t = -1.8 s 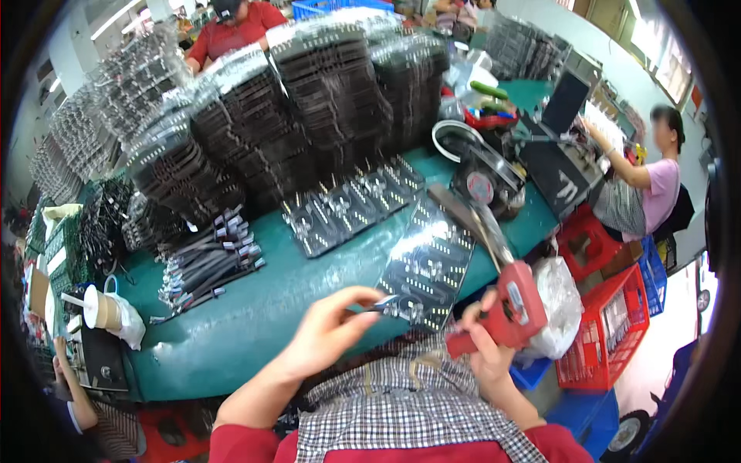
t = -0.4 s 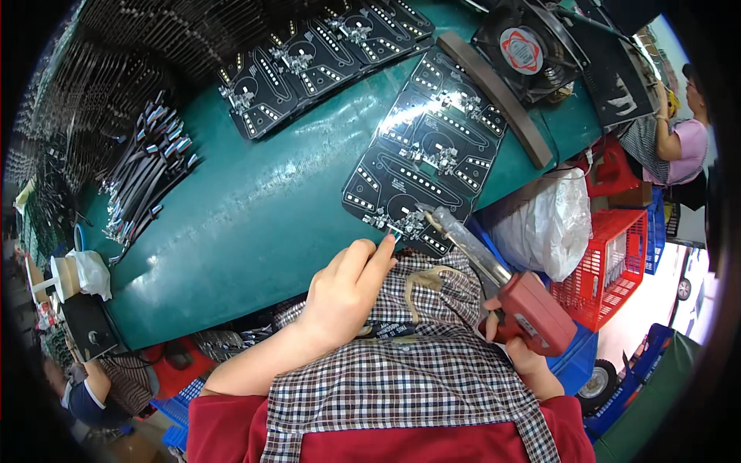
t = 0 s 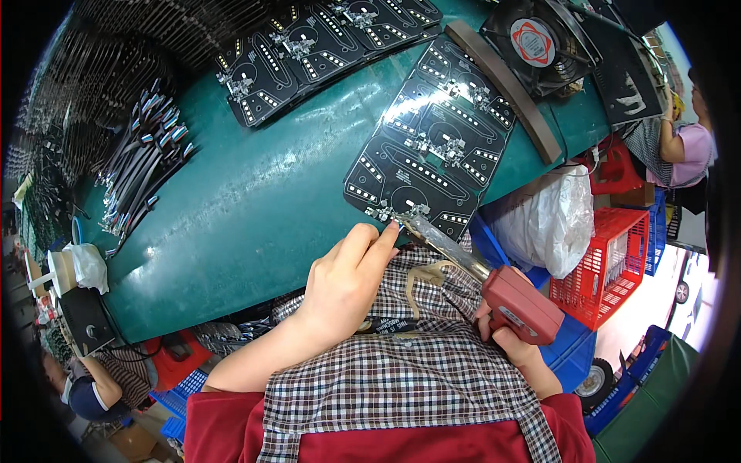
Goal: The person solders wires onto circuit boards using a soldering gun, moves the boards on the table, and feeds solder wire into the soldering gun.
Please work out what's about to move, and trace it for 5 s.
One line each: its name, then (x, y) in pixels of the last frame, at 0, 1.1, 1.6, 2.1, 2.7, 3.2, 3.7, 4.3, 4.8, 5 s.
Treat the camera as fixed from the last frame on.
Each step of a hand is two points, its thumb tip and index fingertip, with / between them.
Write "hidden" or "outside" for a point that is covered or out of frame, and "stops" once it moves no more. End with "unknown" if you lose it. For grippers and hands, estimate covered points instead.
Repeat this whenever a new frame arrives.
red soldering gun: (505, 294) (510, 295) (506, 294) (509, 297) (510, 301) (505, 301) (500, 302) (525, 306) (562, 267) (557, 256)
black cable with coloured leads: (382, 243) (383, 242) (386, 238) (389, 236) (391, 234) (390, 237) (394, 237) (393, 236) (355, 302) (355, 302)
right hand: (488, 338)/(495, 272) (491, 339)/(503, 273) (482, 335)/(496, 278) (490, 336)/(501, 276) (485, 340)/(499, 282) (483, 340)/(498, 281) (474, 336)/(496, 283) (497, 348)/(498, 293) (555, 301)/(547, 257) (550, 292)/(543, 246)

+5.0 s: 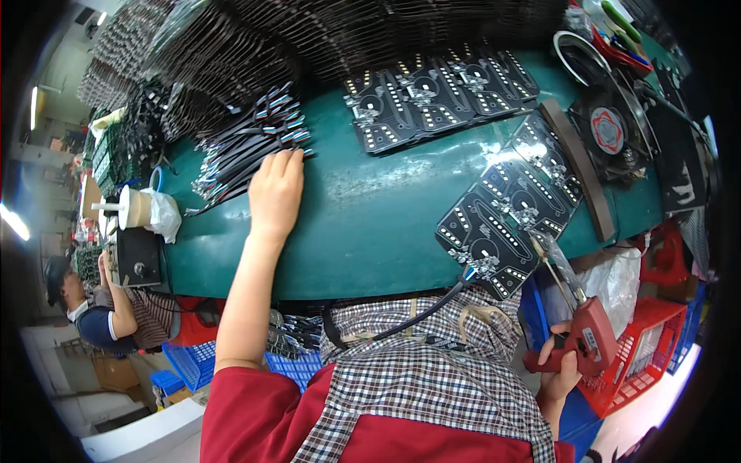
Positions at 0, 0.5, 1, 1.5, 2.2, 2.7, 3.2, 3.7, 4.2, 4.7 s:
red soldering gun: (587, 324) (599, 312) (595, 312) (591, 315) (583, 300) (566, 320) (578, 309) (575, 306) (584, 305) (574, 307)
black cable with coloured leads: (261, 171) (265, 195) (409, 195) (474, 235) (485, 240) hidden hidden hidden hidden hidden
left hand: (297, 167)/(300, 151) (303, 194)/(302, 177) (433, 199)/(434, 179) (483, 253)/(499, 221) (479, 256)/(501, 222) stops
right hand: (573, 354)/(578, 313) (586, 342)/(588, 305) (580, 343)/(585, 298) (573, 349)/(571, 304) (575, 333)/(562, 304) (541, 347)/(560, 305) (563, 340)/(566, 294) (562, 335)/(563, 298) (573, 335)/(572, 292) (566, 337)/(563, 302)

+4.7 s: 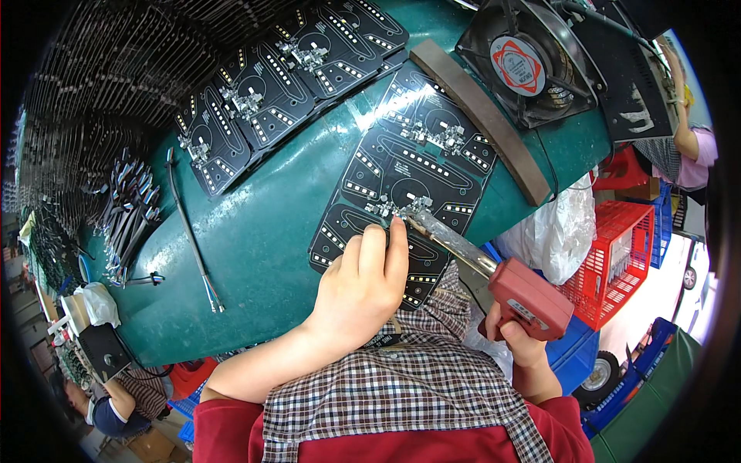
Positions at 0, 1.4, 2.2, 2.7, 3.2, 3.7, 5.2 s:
red soldering gun: (514, 287) (517, 296) (518, 298) (504, 302) (509, 298) (517, 292) (509, 285)
right hand: (508, 329)/(501, 279) (500, 339)/(499, 277) (505, 340)/(500, 284) (481, 333)/(499, 281) (490, 334)/(502, 280) (499, 335)/(502, 270) (492, 327)/(501, 264)

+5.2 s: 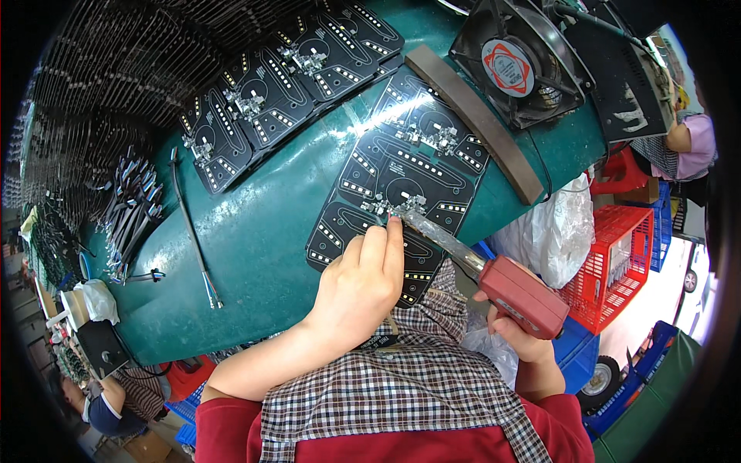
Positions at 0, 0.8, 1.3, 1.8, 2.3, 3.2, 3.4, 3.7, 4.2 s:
red soldering gun: (505, 285) (551, 261) (558, 254) (560, 243) (544, 234) (538, 233) stops
black cable with coloured leads: (190, 229) (190, 229) (183, 213) (302, 220) (328, 205) (339, 217) stops
left hand: (377, 263)/(394, 218) (189, 247)/(185, 217) (197, 219)/(182, 210) (391, 201)/(406, 163) (404, 192)/(419, 152) (411, 192)/(419, 155) stops
right hand: (489, 327)/(497, 265) (539, 296)/(539, 249) (548, 292)/(545, 244) (549, 283)/(541, 231) (532, 280)/(523, 224) (526, 268)/(520, 220) stops

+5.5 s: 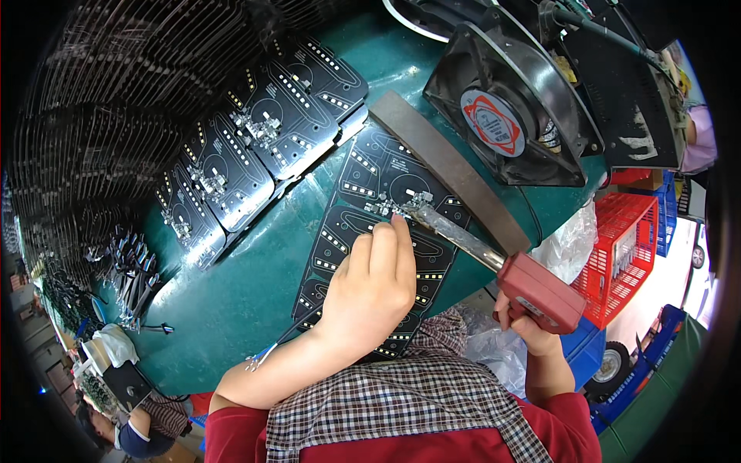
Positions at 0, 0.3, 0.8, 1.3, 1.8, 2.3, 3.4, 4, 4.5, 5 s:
red soldering gun: (524, 282) (519, 284) (524, 285) (516, 291) (517, 287) (523, 289) (525, 292) (521, 277) (516, 280) (589, 333)
black cable with coloured leads: (317, 308) (319, 308) (320, 312) (321, 311) (319, 308) (320, 308) (322, 308) (318, 316) (321, 317) (387, 249)
left hand: (383, 261)/(396, 218) (386, 263)/(397, 217) (388, 260)/(395, 218) (390, 261)/(398, 218) (391, 255)/(398, 220) (393, 255)/(396, 222) (393, 255)/(399, 219) (383, 262)/(394, 218) (388, 261)/(391, 218) (408, 327)/(404, 275)
right hand: (505, 328)/(506, 261) (497, 324)/(506, 265) (506, 327)/(508, 265) (488, 331)/(509, 272) (497, 328)/(505, 267) (506, 333)/(509, 268) (506, 334)/(507, 271) (504, 326)/(505, 257) (497, 324)/(504, 261) (515, 310)/(569, 293)

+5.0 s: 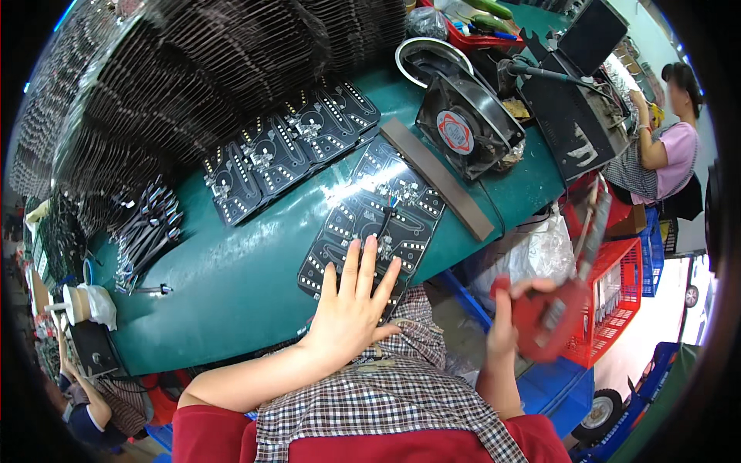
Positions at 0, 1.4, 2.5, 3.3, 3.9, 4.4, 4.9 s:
red soldering gun: (562, 303) (522, 228) (512, 237) (512, 238) (521, 240) (516, 231) (535, 278)
black circuit board panel: (373, 231) (234, 385) hidden hidden hidden hidden hidden
black circuit board panel: (286, 147) (286, 147) (286, 186) (313, 205) (347, 248) (378, 230) (399, 220)
left hand: (394, 314)/(394, 255) (241, 379)/(225, 379) (269, 265)/(259, 225) (258, 236)/(259, 200) (326, 345)/(336, 302) (371, 315)/(383, 264) (176, 294)/(175, 285)
right hand: (489, 292)/(534, 270) (493, 226)/(541, 221) (479, 234)/(531, 230) (478, 236)/(532, 233) (478, 237)/(540, 233) (478, 232)/(534, 225) (511, 269)/(557, 264)

